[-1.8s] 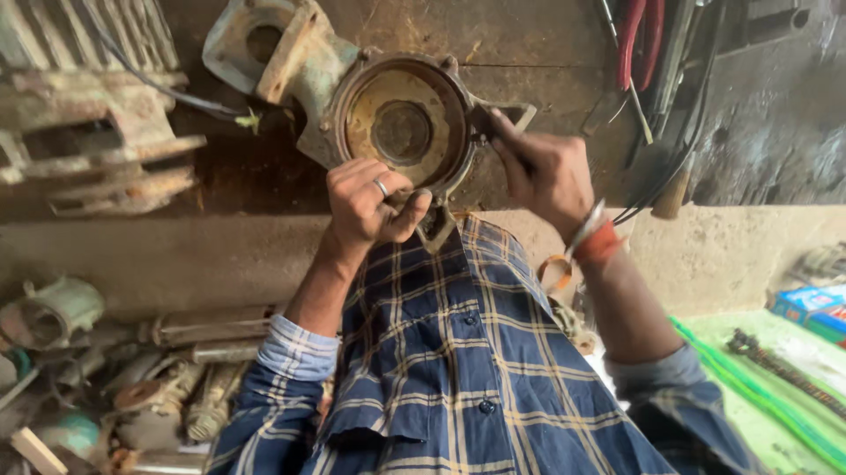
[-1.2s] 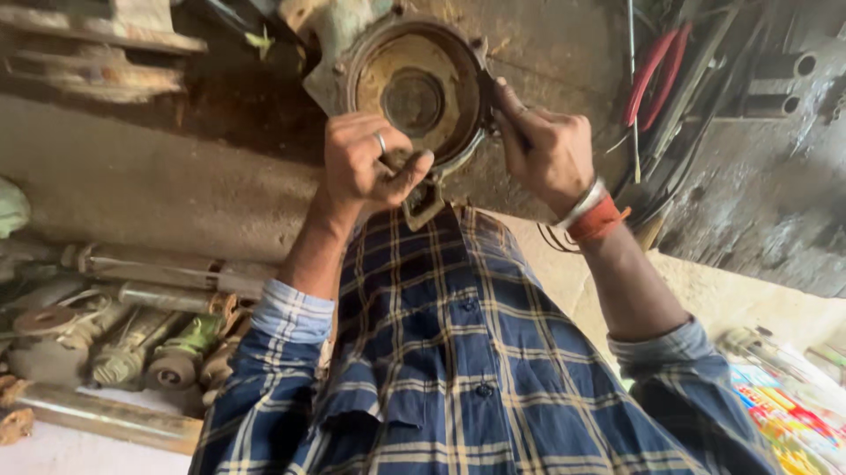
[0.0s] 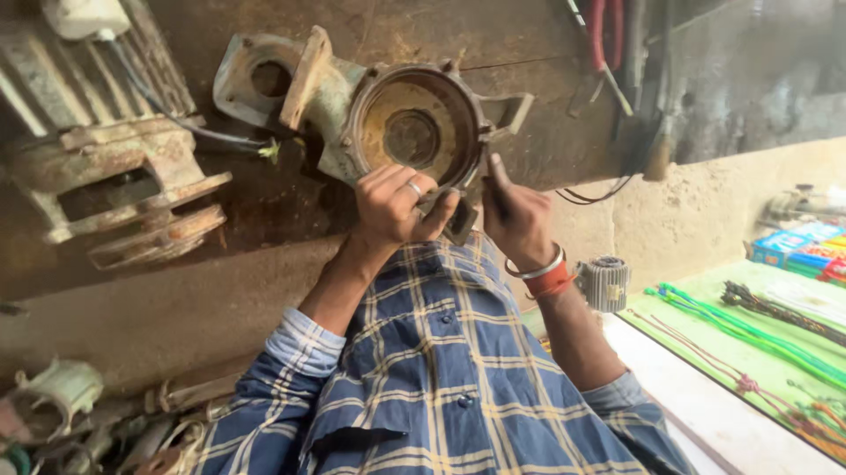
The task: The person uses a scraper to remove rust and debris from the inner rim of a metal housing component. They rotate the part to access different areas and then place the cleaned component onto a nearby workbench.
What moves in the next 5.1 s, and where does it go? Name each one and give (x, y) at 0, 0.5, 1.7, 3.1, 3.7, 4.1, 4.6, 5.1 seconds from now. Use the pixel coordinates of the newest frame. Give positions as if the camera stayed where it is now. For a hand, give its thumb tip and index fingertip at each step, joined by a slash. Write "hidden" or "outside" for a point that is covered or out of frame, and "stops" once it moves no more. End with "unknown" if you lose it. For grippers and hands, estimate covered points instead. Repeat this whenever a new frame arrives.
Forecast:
rusty metal pump housing: (383, 121) (410, 113) (423, 99) (676, 13) stops
dark flat metal scraper: (494, 189) (474, 146) (470, 150) (564, 188) (492, 157) hidden hidden hidden
electric pump motor with impeller: (90, 112) (90, 112) (90, 112) (90, 112) (90, 112) (339, 6) (359, 66) (388, 20)
left hand: (450, 193)/(425, 199) (453, 184)/(424, 175) (425, 135)/(408, 144) (527, 159)/(516, 156) (266, 87)/(234, 58) (268, 85)/(269, 66) (333, 197)/(341, 181) (398, 145)/(380, 142)
right hand: (488, 188)/(494, 154) (494, 190)/(476, 143) (468, 185)/(474, 120) (588, 156)/(571, 163) (470, 156)/(471, 138) (441, 45)/(411, 47) (457, 165)/(417, 166) (497, 142)/(458, 134)

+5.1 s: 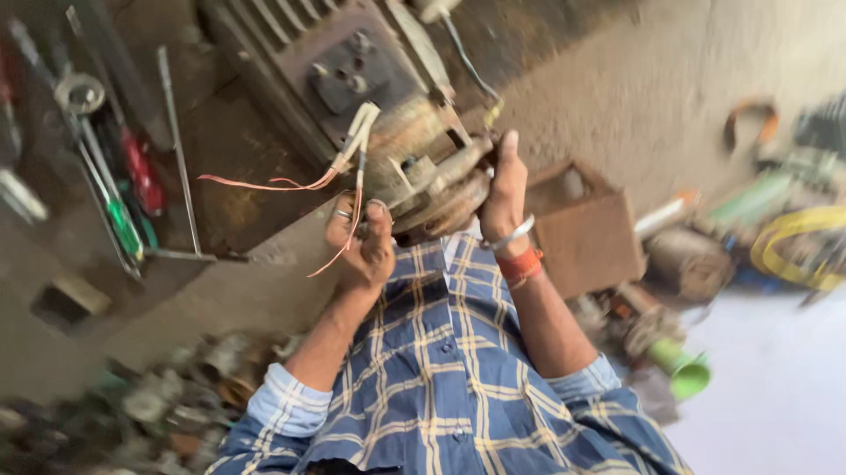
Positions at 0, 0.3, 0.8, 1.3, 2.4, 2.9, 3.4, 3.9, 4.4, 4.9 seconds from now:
dark flat metal scraper: hidden (516, 146) (483, 131) (469, 112) (485, 99) (491, 75) (487, 61) (491, 65) (491, 40) (438, 55)
electric pump motor with impeller: (350, 86) outside outside outside outside outside outside outside outside outside
left hand: (382, 212)/(375, 208) (436, 132)/(453, 79) (446, 89)/(469, 15) (453, 73)/(470, 17) (442, 93)/(458, 33) (443, 77)/(458, 20) (442, 66)/(447, 20) (436, 67)/(463, 0) (418, 49)/outside (434, 9)/outside
right hand: (512, 142)/(477, 142) (530, 147)/(516, 120) (468, 126)/(480, 103) (460, 107)/(479, 85) (475, 88)/(492, 65) (484, 58)/(500, 34) (488, 36)/(499, 14) (493, 49)/(499, 26) (485, 41)/(490, 17) (436, 36)/(452, 12)

